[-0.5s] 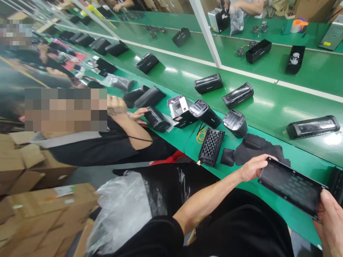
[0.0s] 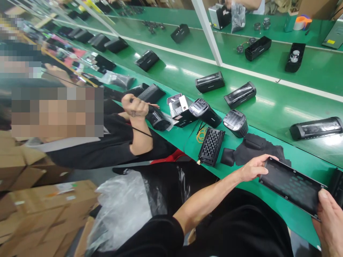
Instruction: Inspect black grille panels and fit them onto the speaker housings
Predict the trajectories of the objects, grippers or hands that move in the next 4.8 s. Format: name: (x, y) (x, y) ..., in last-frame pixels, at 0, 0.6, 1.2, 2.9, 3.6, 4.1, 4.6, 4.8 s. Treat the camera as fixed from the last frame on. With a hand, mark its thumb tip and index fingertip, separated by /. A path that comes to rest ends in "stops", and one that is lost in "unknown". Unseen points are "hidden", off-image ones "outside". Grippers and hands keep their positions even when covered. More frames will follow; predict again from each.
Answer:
black perforated grille panel: (292, 186) (292, 184) (293, 186) (293, 146) hidden hidden hidden hidden
black speaker housing with logo: hidden hidden hidden hidden (315, 148) (324, 147) (311, 160) (313, 167)
left hand: (270, 175)/(279, 161) (269, 175)/(279, 160) (266, 162)/(279, 161) (287, 141)/(305, 138) (301, 153)/(310, 140) (305, 147)/(300, 124) (341, 206)/outside (323, 195)/(334, 157)
right hand: (318, 190)/(313, 191) (317, 186)/(313, 187) (320, 183)/(316, 183) unknown

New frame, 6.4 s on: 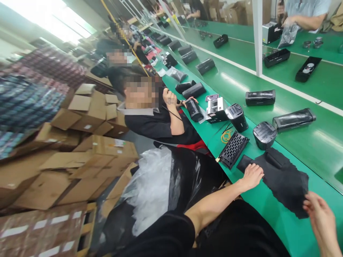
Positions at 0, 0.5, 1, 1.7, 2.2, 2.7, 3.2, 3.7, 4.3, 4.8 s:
black perforated grille panel: (234, 148) (234, 148) (234, 148) (234, 148) (234, 148) (262, 171) (283, 204) (289, 211) (299, 215) (294, 216)
black mesh fabric sheet: (287, 184) (284, 181) (283, 186) (287, 186) (289, 191) (292, 197) (295, 204) (298, 216) (296, 217) (293, 218)
left hand: (264, 175)/(262, 176) (271, 170)/(270, 177) (279, 179)/(273, 182) (262, 169)/(262, 173) (228, 144)/(227, 145) (252, 167)/(249, 168) (276, 194)/(273, 191) (280, 185)/(277, 187) (281, 194)/(280, 179) (284, 195)/(283, 189)
right hand: (308, 193)/(310, 194) (282, 185)/(283, 187) (279, 185)/(280, 185) (296, 207)/(298, 203) unknown

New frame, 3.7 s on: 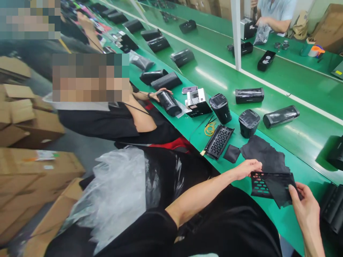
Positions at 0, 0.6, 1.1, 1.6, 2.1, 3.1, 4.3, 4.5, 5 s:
black perforated grille panel: (272, 186) (280, 188) (276, 189) (274, 188) (274, 188) (273, 187) (274, 185) (275, 184) (278, 189)
left hand: (264, 165)/(261, 170) (264, 174)/(262, 163) (267, 173)/(266, 169) (265, 170)/(265, 168) (261, 170)/(264, 169) (266, 168)/(265, 167) (266, 165)/(266, 165) (266, 165)/(266, 165) (272, 156)/(275, 175)
right hand: (288, 185)/(290, 186) (296, 190)/(298, 192) (291, 195)/(295, 196) (289, 194)/(293, 196) (290, 192)/(292, 198) (290, 191)/(291, 194) (293, 191)/(292, 192) (294, 191)/(292, 190) (298, 182)/(296, 184)

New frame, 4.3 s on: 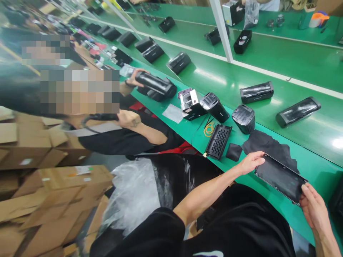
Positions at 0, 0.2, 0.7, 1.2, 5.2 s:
black perforated grille panel: (280, 178) (281, 178) (284, 182) (282, 171) hidden
black mesh fabric sheet: (280, 179) (281, 179) (284, 182) (282, 171) hidden
left hand: (268, 161)/(269, 159) (268, 160)/(269, 159) (274, 149)/(280, 169) (281, 154)/(286, 173) (313, 147)/(321, 120)
right hand: (300, 185)/(300, 185) (301, 185)/(300, 183) (304, 175)/(303, 177) unknown

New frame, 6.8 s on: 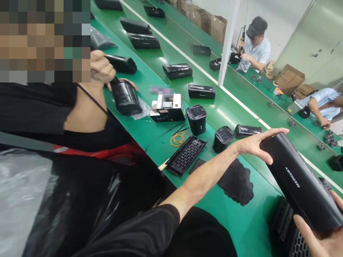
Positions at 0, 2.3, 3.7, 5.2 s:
black speaker housing with logo: (300, 182) (278, 187) (255, 200) (258, 219)
left hand: (274, 168)/(290, 133) (273, 170)/(265, 156) (252, 213)/(262, 182) (238, 213)/(247, 182)

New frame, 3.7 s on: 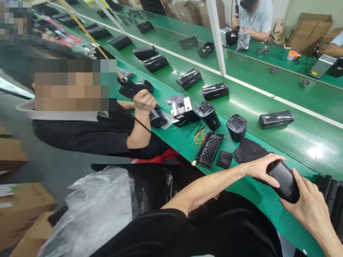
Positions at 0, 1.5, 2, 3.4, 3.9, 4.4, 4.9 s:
black perforated grille panel: hidden (283, 207) (272, 215) (276, 200) hidden hidden hidden
black speaker housing with logo: (283, 181) (291, 198) (279, 205) (281, 196) (317, 156) hidden hidden
left hand: (281, 193)/(289, 162) (266, 194)/(272, 164) (261, 195)/(265, 171) (270, 174)/(271, 159) (254, 154)/(253, 155) (218, 162)/(216, 166) (202, 155)/(202, 156)
right hand: (283, 195)/(293, 170) (303, 220)/(311, 202) (293, 221)/(299, 208) (292, 213)/(297, 204) (338, 158)/(325, 147) unknown

